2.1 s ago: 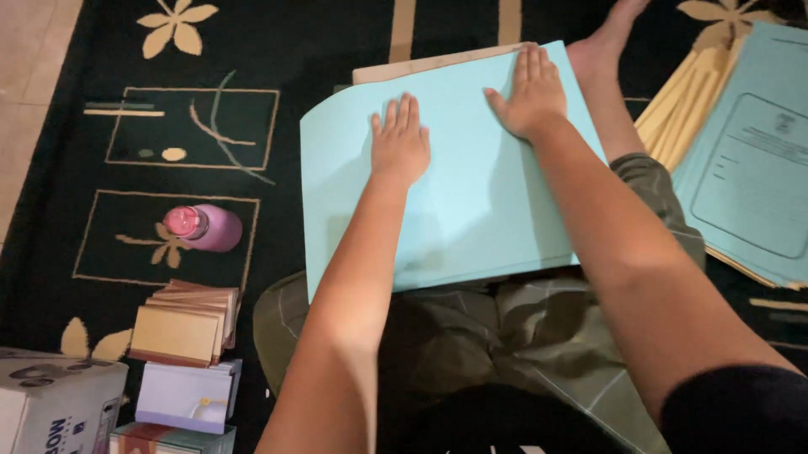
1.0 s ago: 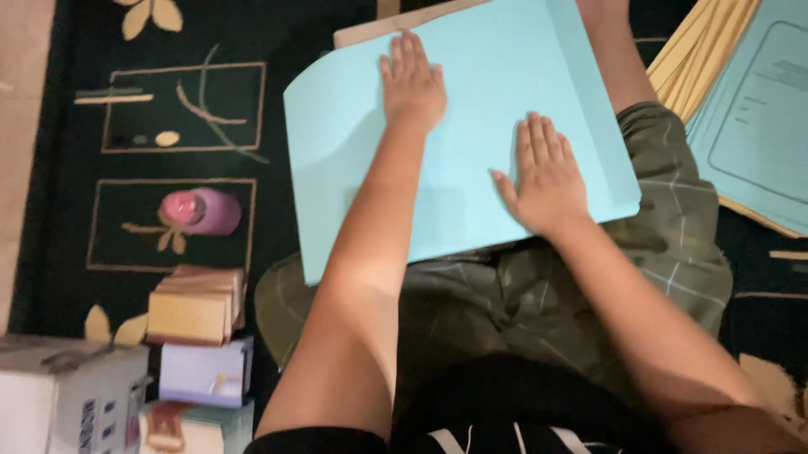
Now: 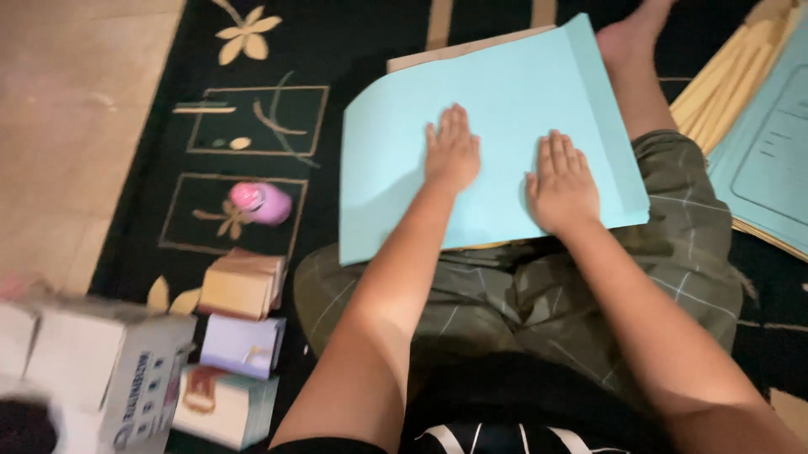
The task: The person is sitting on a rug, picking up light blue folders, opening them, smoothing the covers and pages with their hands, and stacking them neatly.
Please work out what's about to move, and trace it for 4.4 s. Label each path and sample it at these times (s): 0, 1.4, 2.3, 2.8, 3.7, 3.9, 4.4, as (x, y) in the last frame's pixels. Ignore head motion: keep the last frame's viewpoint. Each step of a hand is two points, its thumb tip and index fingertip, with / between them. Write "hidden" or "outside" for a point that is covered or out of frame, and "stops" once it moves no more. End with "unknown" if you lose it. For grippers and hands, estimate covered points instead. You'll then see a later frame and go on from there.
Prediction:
light blue folder: (490, 149) (463, 165) (474, 136) (471, 146) (462, 153) stops
light blue folder: (773, 151) (773, 151) (773, 151) (773, 151) outside outside (797, 128)
left hand: (474, 138)/(461, 112) (483, 176)/(469, 143) (459, 155)/(444, 130) (450, 82)/(433, 58) (568, 158)/(553, 126) (571, 156)/(553, 123) (567, 153)/(551, 120)
right hand: (531, 175)/(547, 142) (523, 95)/(539, 61) (531, 152)/(560, 116) (528, 149)/(554, 113) (720, 176)/(729, 165) (689, 186)/(719, 175) (691, 179)/(697, 173)

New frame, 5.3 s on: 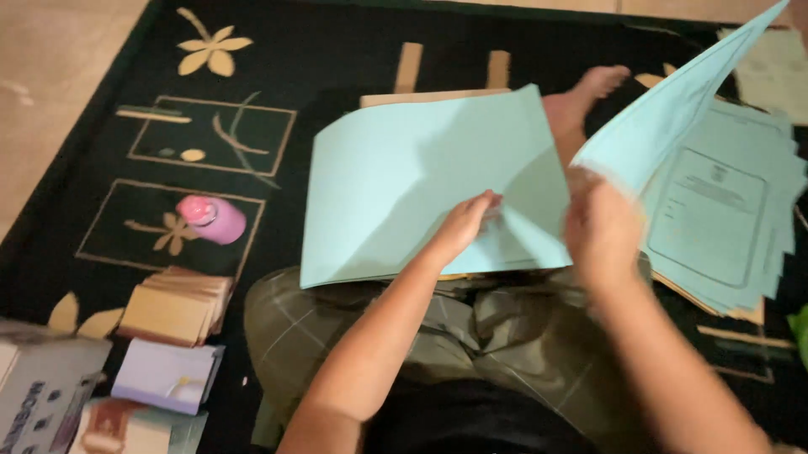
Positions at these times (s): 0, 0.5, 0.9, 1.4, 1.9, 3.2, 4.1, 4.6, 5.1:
light blue folder: (669, 107) (467, 179) (490, 177) (436, 185) (434, 187) (446, 195) (447, 184) (451, 189) (451, 179)
left hand: (489, 196)/(501, 200) (429, 219)/(431, 206) (430, 209)/(406, 178) (438, 234)/(426, 195) (435, 235)/(426, 197) (327, 223)/(323, 224) (437, 202)/(423, 172) (441, 204)/(428, 174) (442, 194)/(429, 164)
right hand: (585, 204)/(585, 188) (496, 253)/(504, 243) (575, 228)/(580, 214) (555, 242)/(570, 221) (592, 197)/(538, 197) (452, 247)/(464, 215) (525, 226)/(554, 199) (521, 154)/(537, 133) (530, 202)/(543, 178)

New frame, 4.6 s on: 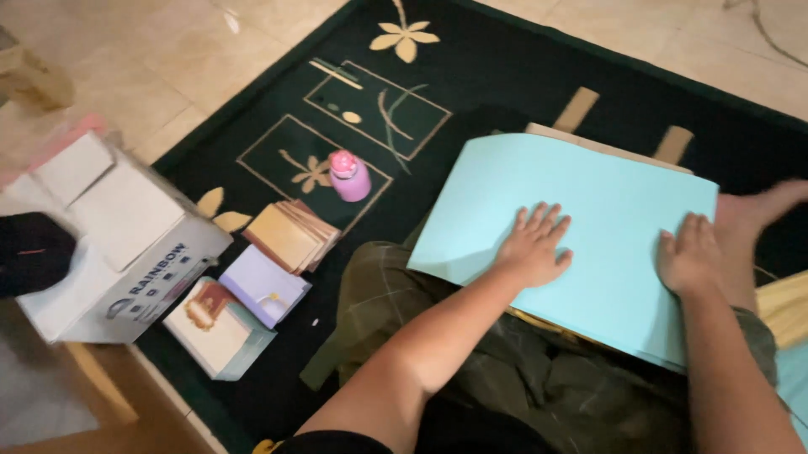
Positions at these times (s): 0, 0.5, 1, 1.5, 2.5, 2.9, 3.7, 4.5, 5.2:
light blue folder: (574, 240) (576, 230) (571, 229) (595, 218) (579, 219) (589, 239) (583, 224) (632, 247) (626, 238)
light blue folder: (793, 385) (793, 385) (793, 385) (793, 385) (793, 385) (793, 385) (793, 385) (793, 385) outside
left hand: (569, 250)/(564, 216) (571, 240)/(566, 207) (576, 241)/(572, 210) (578, 250)/(574, 216) (594, 202)/(569, 170) (556, 283)/(558, 252) (582, 199)/(574, 177) (654, 280)/(655, 253) (683, 304)/(680, 267)
right hand: (669, 232)/(694, 217) (662, 285)/(689, 266) (674, 182)/(676, 185) (668, 276)/(697, 258) (652, 282)/(683, 265) (652, 290)/(684, 272) (643, 287)/(681, 266) (676, 319)/(682, 306) (761, 397)/outside

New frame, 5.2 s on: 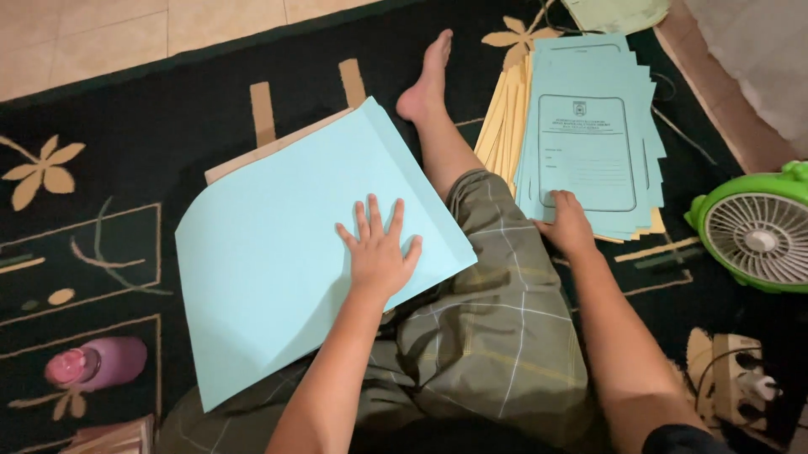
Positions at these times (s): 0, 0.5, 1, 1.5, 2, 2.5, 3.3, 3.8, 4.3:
light blue folder: (316, 250) (283, 256) (163, 346) (163, 346) (163, 346) hidden hidden hidden hidden
light blue folder: (586, 154) (543, 136) (381, 163) (324, 224) (316, 230) (332, 229) (308, 228) (307, 231) (320, 221)
left hand: (417, 238)/(397, 205) (312, 286)/(320, 264) (276, 272)/(305, 257) (284, 282)/(248, 246) (270, 275)/(234, 250) (315, 282)/(304, 256) (304, 286)/(287, 257) (307, 290)/(286, 259) (316, 291)/(295, 257)
right hand: (534, 223)/(553, 192) (494, 96)/(510, 69) (403, 205)/(359, 180) (378, 256)/(367, 223) (390, 245)/(393, 233) (452, 208)/(455, 191) (444, 210)/(438, 194) (439, 213)/(432, 198) (451, 196)/(446, 183)

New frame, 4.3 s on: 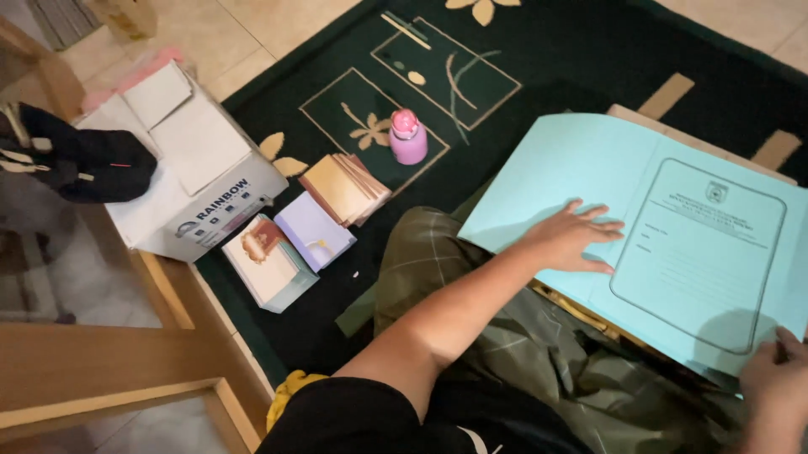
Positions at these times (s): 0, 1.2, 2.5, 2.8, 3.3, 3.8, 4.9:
light blue folder: (638, 233) (661, 224) (642, 234) (642, 233) (648, 218) (623, 241) (657, 234)
left hand: (611, 273)/(619, 237) (588, 189)/(601, 179) (626, 231)/(632, 202) (629, 236)/(635, 204) (646, 226)/(652, 194) (629, 242)/(633, 205) (656, 214)/(650, 181)
right hand: (773, 346)/(782, 333) (612, 255)/(617, 245) (692, 295)/(756, 298) (722, 269)/(760, 267) (729, 305)/(768, 291) (753, 208)/(798, 202) (683, 282)/(733, 269)

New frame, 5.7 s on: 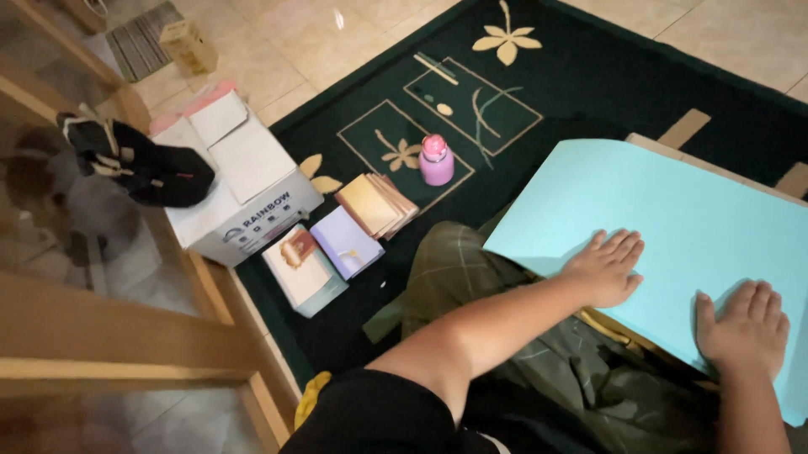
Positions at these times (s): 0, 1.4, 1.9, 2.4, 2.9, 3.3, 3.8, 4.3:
light blue folder: (663, 250) (677, 253) (658, 253) (662, 263) (668, 273) (675, 277) (685, 280) (688, 280)
left hand: (637, 274)/(637, 241) (646, 295)/(660, 270) (666, 279)/(664, 244) (698, 315)/(689, 271) (703, 318)/(689, 275) (709, 317)/(694, 276) stops
right hand: (705, 296)/(758, 284) (688, 302)/(732, 289) (690, 332)/(741, 319) outside outside outside outside outside

